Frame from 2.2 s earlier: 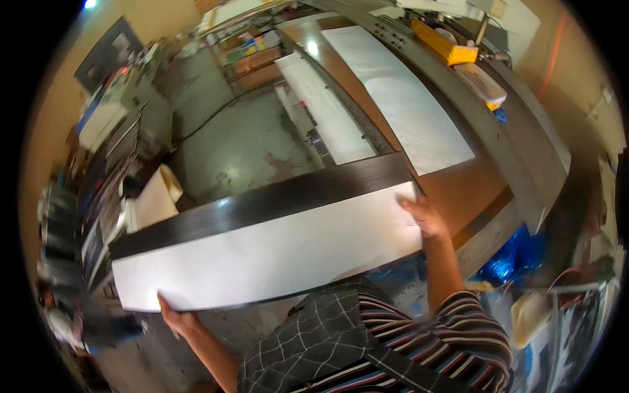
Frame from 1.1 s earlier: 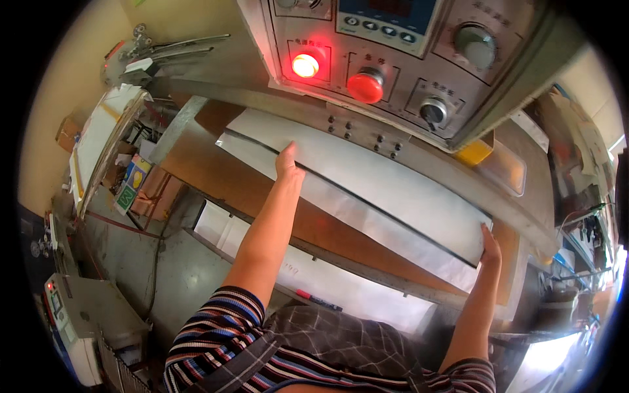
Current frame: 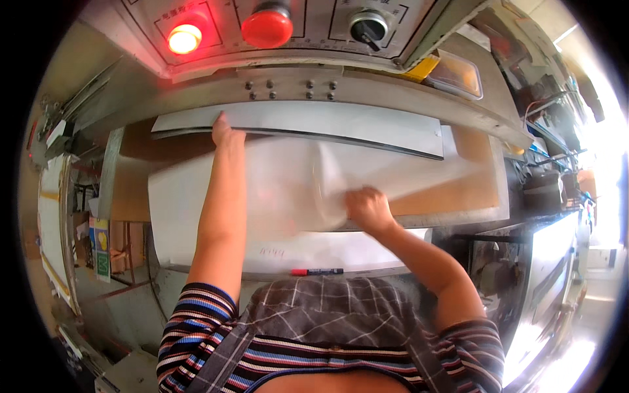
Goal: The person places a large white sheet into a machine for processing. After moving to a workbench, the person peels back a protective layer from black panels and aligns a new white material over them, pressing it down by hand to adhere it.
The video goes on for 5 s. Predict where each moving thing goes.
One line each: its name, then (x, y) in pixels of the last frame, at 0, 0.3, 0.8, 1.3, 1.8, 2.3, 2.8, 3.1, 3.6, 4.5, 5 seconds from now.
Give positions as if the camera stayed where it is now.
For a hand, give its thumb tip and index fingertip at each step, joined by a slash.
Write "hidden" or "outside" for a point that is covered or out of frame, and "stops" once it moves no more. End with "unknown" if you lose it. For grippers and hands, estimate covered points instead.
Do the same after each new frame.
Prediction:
large white paper sheet: (300, 187) (329, 219) (310, 234) (295, 214) (300, 220) (288, 178) (302, 133) (305, 134) (302, 131) (315, 126) (315, 126)
left hand: (221, 110)/(226, 106) (219, 123)/(228, 129) (242, 326)/(263, 337) (189, 278)/(189, 270) (160, 259)/(163, 248) (134, 207)/(135, 196) (166, 142)/(163, 137) (153, 143)/(155, 142) (162, 143)/(164, 140) (258, 250)/(254, 256) (248, 267)/(249, 275)
right hand: (352, 206)/(355, 207) (365, 261)/(358, 255) (322, 286)/(313, 283) (358, 266)/(371, 241) (441, 239)/(440, 235) (456, 210)/(454, 208) (453, 179)/(451, 177) (435, 184)/(424, 177) (428, 161)/(423, 156) (365, 253)/(367, 255) (370, 266)/(373, 271)

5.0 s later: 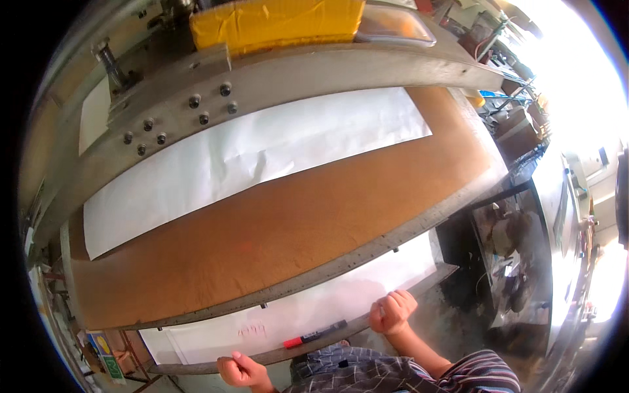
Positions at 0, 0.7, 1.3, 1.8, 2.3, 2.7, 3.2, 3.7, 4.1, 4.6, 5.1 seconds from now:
left hand: (232, 352)/(237, 360) (230, 343)/(237, 359) (242, 328)/(240, 333) (239, 314)/(238, 318) outside (489, 372)/(488, 370) (535, 324)/(533, 323) (554, 240)/(551, 240) (549, 179)/(547, 181) (541, 132)/(540, 134) (484, 58)/(478, 51)
right hand: (377, 303)/(383, 308) (365, 294)/(375, 303) unknown

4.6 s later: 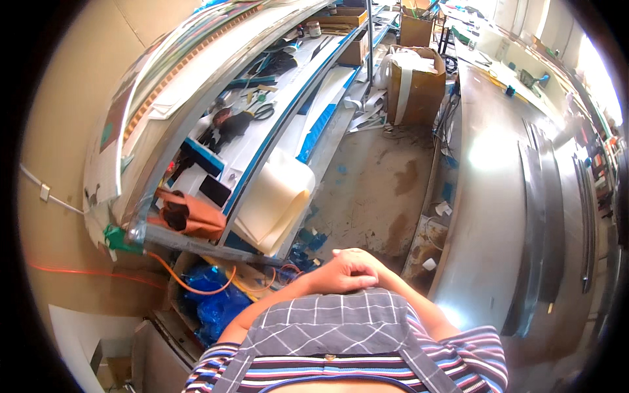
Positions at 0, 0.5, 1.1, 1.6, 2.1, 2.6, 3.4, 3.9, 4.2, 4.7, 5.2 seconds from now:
small green glass bottle: (260, 98) (260, 98) (360, 84) (483, 153) (507, 137) (507, 102) (524, 129) (538, 90) (527, 63) (530, 73) (535, 76)
small dark bottle cap: hidden hidden hidden hidden hidden hidden (509, 136) (532, 95) (529, 89) (524, 80) (525, 77)
left hand: (371, 277)/(371, 278) (260, 110)/(249, 108) (356, 98)/(355, 95) (470, 165)/(474, 164) (499, 147)/(493, 151) (512, 121)/(499, 120) (518, 136)/(525, 140) (517, 33)/(511, 31) (515, 37)/(509, 36) (514, 37)/(509, 36) (521, 38)/(514, 37)
right hand: (341, 252)/(336, 257) (419, 176)/(417, 183) (417, 124)/(418, 132) (488, 158)/(482, 168) (508, 149)/(501, 159) (511, 117)/(507, 126) (522, 151)/(517, 138) (542, 96)/(535, 97) (524, 64)/(526, 72) (537, 83)/(526, 76) (544, 86)/(532, 72)

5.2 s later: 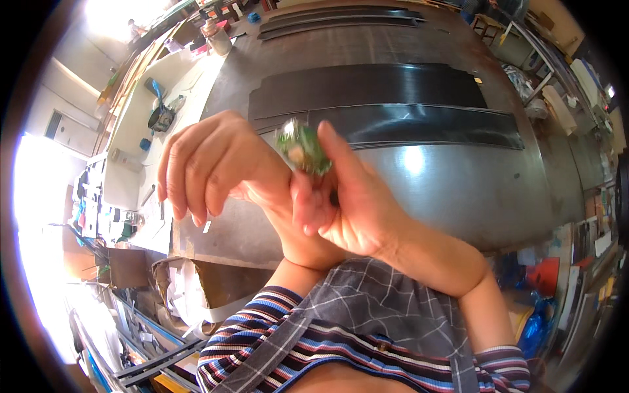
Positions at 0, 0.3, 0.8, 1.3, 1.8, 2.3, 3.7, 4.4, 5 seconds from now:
small green glass bottle: (304, 147) (331, 107) (349, 118) (375, 134) (374, 160) (392, 196) (406, 238) (455, 343) outside
small dark bottle cap: (334, 198) (351, 174) (365, 175) (396, 178) (411, 180) hidden hidden hidden hidden
left hand: (152, 186)/(162, 219) (165, 167)/(178, 206) (188, 137)/(204, 180) (380, 152)/(377, 132) (380, 172)/(379, 161) (394, 206)/(393, 196) (404, 244)/(406, 239) (446, 344)/(452, 339) outside/(447, 392)
right hand: (335, 118)/(293, 157) (360, 98)/(319, 129) (368, 102)/(341, 133) (384, 124)/(367, 151) (418, 170)/(411, 168) (422, 192)/(417, 184) (423, 233)/(427, 240) (461, 358)/(452, 357) outside

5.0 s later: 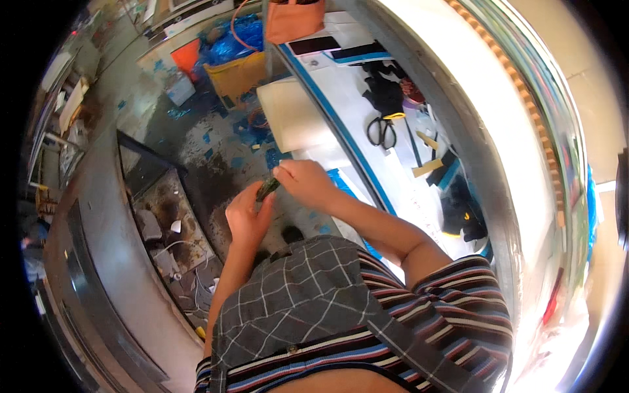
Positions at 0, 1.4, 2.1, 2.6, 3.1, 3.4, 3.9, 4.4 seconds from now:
left hand: (271, 194)/(261, 183) (118, 226)/(122, 197) (97, 336)/(96, 332) (92, 380)/(88, 376) unknown
right hand: (276, 171)/(286, 178) (169, 221)/(162, 225) (136, 337)/(144, 347) (141, 361)/(140, 355) outside outside outside outside

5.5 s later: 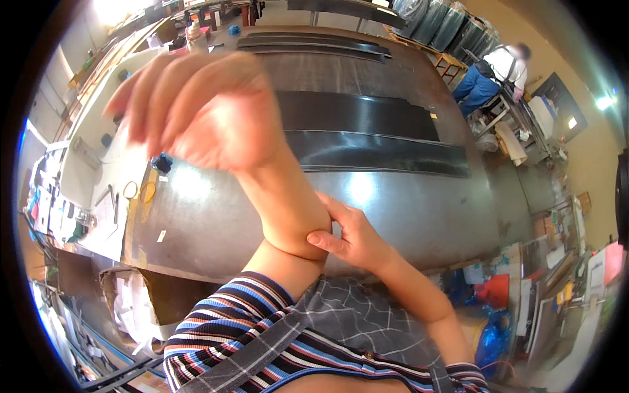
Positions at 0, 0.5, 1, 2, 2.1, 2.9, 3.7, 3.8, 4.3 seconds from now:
left hand: (129, 112)/(124, 113) (376, 87)/(372, 89) (371, 148)/(369, 148) (332, 279)/(332, 274) (331, 280)/(331, 275) (337, 263)/(338, 252) (387, 262)/(388, 254) (399, 257)/(396, 250) (354, 230)/(344, 235)
right hand: (311, 237)/(310, 190) (327, 216)/(334, 219) (298, 246)/(282, 215) (358, 307)/(352, 309) (357, 310)/(352, 312) (368, 330)/(367, 327) (401, 304)/(394, 305) (410, 307)/(402, 309) (436, 192)/(432, 194)

